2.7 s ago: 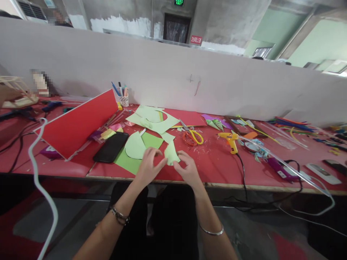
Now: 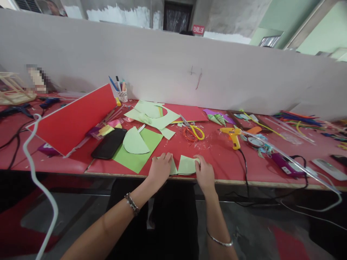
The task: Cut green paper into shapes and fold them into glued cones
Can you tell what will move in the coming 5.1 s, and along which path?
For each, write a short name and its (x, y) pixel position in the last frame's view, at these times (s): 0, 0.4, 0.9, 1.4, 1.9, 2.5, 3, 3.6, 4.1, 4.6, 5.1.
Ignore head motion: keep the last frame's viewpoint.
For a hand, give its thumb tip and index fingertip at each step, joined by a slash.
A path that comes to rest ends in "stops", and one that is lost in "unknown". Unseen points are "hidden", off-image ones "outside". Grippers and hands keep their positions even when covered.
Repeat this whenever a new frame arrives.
light green paper semicircle stack: (184, 166) (195, 167) (169, 161) (170, 161) (169, 159) (167, 155) (166, 156) (165, 154) (174, 136) stops
light green paper semicircle stack: (135, 142) (135, 142) (135, 142) (135, 142) (135, 142) (135, 142) (135, 142) (135, 142) (135, 141) (136, 141) (153, 139)
left hand: (166, 164)/(173, 155) (172, 172)/(174, 157) (162, 172)/(159, 149) (163, 165)/(164, 153) (164, 164)/(165, 157) (163, 161)/(163, 161) (162, 160)/(164, 160) (160, 156)/(158, 161) (136, 147)/(131, 135) (131, 140)/(126, 132) (148, 136)/(149, 134)
right hand: (197, 161)/(194, 157) (206, 160)/(201, 158) (182, 157)/(177, 154) (171, 170)/(176, 155) (176, 163)/(176, 149) (178, 161)/(176, 150) (178, 159)/(174, 144) (176, 155)/(173, 153) (181, 141)/(183, 133) (178, 150)/(180, 141) (173, 153)/(173, 137)

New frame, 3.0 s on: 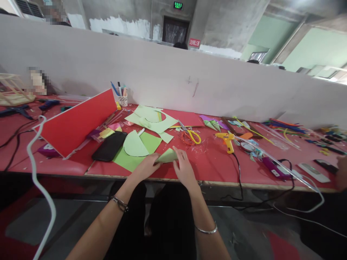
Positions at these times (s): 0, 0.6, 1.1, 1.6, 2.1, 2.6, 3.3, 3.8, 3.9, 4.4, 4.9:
light green paper semicircle stack: (166, 157) (166, 156) (173, 139) stops
light green paper semicircle stack: (134, 144) (134, 144) (136, 144) (136, 144) (153, 142) (167, 139) (171, 138) (171, 136) (171, 136) (171, 137) (169, 140)
left hand: (162, 162)/(163, 162) (160, 158)/(158, 163) (137, 149)/(132, 137) (131, 143)/(126, 135) (149, 139)/(149, 137) (163, 139)/(165, 140) (167, 129)/(168, 131) (168, 131)/(167, 135) (168, 131)/(167, 135) (168, 131)/(167, 137) (170, 135)/(168, 139)
right hand: (177, 162)/(173, 147) (176, 158)/(172, 155) (179, 144)/(182, 137) (176, 153)/(179, 144) (173, 156)/(172, 141) (171, 135)/(174, 139) (173, 135)/(173, 133) (173, 131)/(173, 130) (173, 131)/(172, 130) (173, 131)/(172, 130) (169, 135)/(168, 135)

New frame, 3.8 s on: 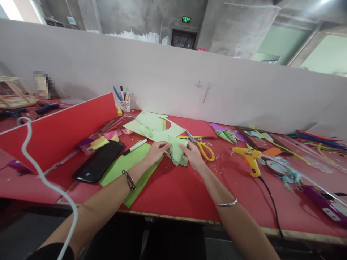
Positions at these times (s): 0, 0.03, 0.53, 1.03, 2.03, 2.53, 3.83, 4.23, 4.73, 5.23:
light green paper semicircle stack: (176, 150) (177, 151) (177, 152) (174, 157) (175, 155) (173, 154) (171, 149) (169, 166) (170, 160) (172, 158)
left hand: (173, 145)/(171, 149) (173, 144)/(171, 149) (173, 145)/(171, 152) (175, 150)/(173, 155) (174, 148)/(167, 160) (171, 145)/(167, 156) (161, 137)/(166, 139) (170, 155)/(171, 157) (164, 150)/(164, 152) (168, 145)/(166, 154)
right hand: (180, 144)/(179, 142) (180, 144)/(178, 143) (179, 145)/(178, 143) (174, 150)/(173, 149) (177, 146)/(181, 157) (176, 147)/(179, 160) (182, 144)/(180, 149) (173, 153)/(173, 157) (176, 148)/(176, 152) (178, 146)/(176, 149)

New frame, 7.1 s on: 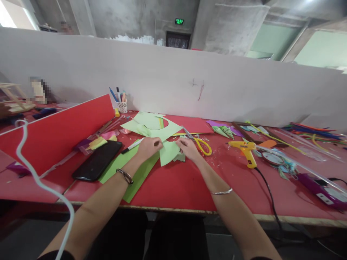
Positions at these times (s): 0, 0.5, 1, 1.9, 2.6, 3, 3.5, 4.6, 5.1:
light green paper semicircle stack: (169, 152) (169, 143) (169, 149) (168, 149) (170, 145) (168, 147) (168, 148) (164, 152) (164, 152)
left hand: (160, 144)/(160, 147) (167, 143)/(168, 152) (168, 144)/(170, 150) (167, 142)/(170, 143) (160, 144)/(162, 133) (163, 138)/(162, 144) (163, 138)/(161, 145) (162, 138)/(157, 146) (161, 138)/(155, 146)
right hand: (176, 142)/(177, 146) (177, 141)/(175, 137) (164, 157)/(165, 145) (170, 148)/(167, 145) (178, 138)/(175, 139) (177, 139)/(174, 138) unknown

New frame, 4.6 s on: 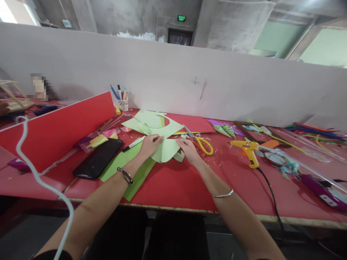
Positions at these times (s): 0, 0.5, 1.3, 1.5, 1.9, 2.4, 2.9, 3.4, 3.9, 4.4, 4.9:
light green paper semicircle stack: (165, 150) (165, 151) (163, 149) (163, 149) (164, 149) (169, 144) (169, 143) (162, 137) (159, 131) (163, 131) (161, 144)
light green paper quarter-circle piece: hidden hidden hidden hidden hidden hidden hidden (187, 137) (184, 140) (169, 154) (169, 154)
left hand: (163, 136)/(158, 144) (162, 136)/(156, 145) (161, 135)/(153, 143) (161, 135)/(153, 143) (159, 135)/(153, 143) (162, 136)/(159, 142) (163, 137)/(160, 140) (158, 133)/(155, 137) (155, 133)/(153, 130) (158, 132)/(156, 132) (161, 135)/(162, 139)
right hand: (176, 139)/(178, 148) (175, 141)/(178, 149) (174, 141)/(175, 149) (174, 141)/(175, 149) (174, 141)/(177, 149) (185, 134)/(184, 139) (182, 137)/(179, 139) (189, 133)/(187, 137) (185, 136)/(184, 138) (181, 139)/(182, 134) (170, 152)/(163, 146)

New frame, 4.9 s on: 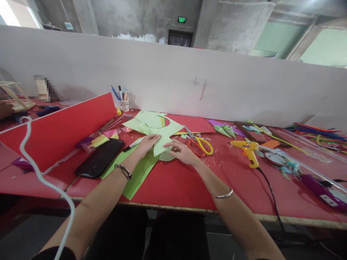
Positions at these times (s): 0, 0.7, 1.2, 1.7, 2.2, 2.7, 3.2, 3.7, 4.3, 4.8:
light green paper semicircle stack: (162, 144) (167, 143) (168, 140) (169, 138) (168, 137) stops
left hand: (162, 136)/(163, 139) (166, 138)/(166, 143) (170, 145)/(169, 147) (169, 142)/(168, 144) (168, 141)/(167, 143) (169, 142)/(165, 147) (169, 141)/(166, 144) (167, 139)/(166, 141) (169, 141)/(167, 142) (170, 143)/(168, 145)
right hand: (170, 152)/(163, 146) (172, 145)/(173, 148) (173, 143)/(176, 145) (173, 143)/(176, 137) (175, 142)/(176, 141) (173, 143)/(175, 141) (175, 141)/(175, 141) (174, 142)/(176, 139) (173, 143)/(173, 143) (172, 144)/(173, 148)

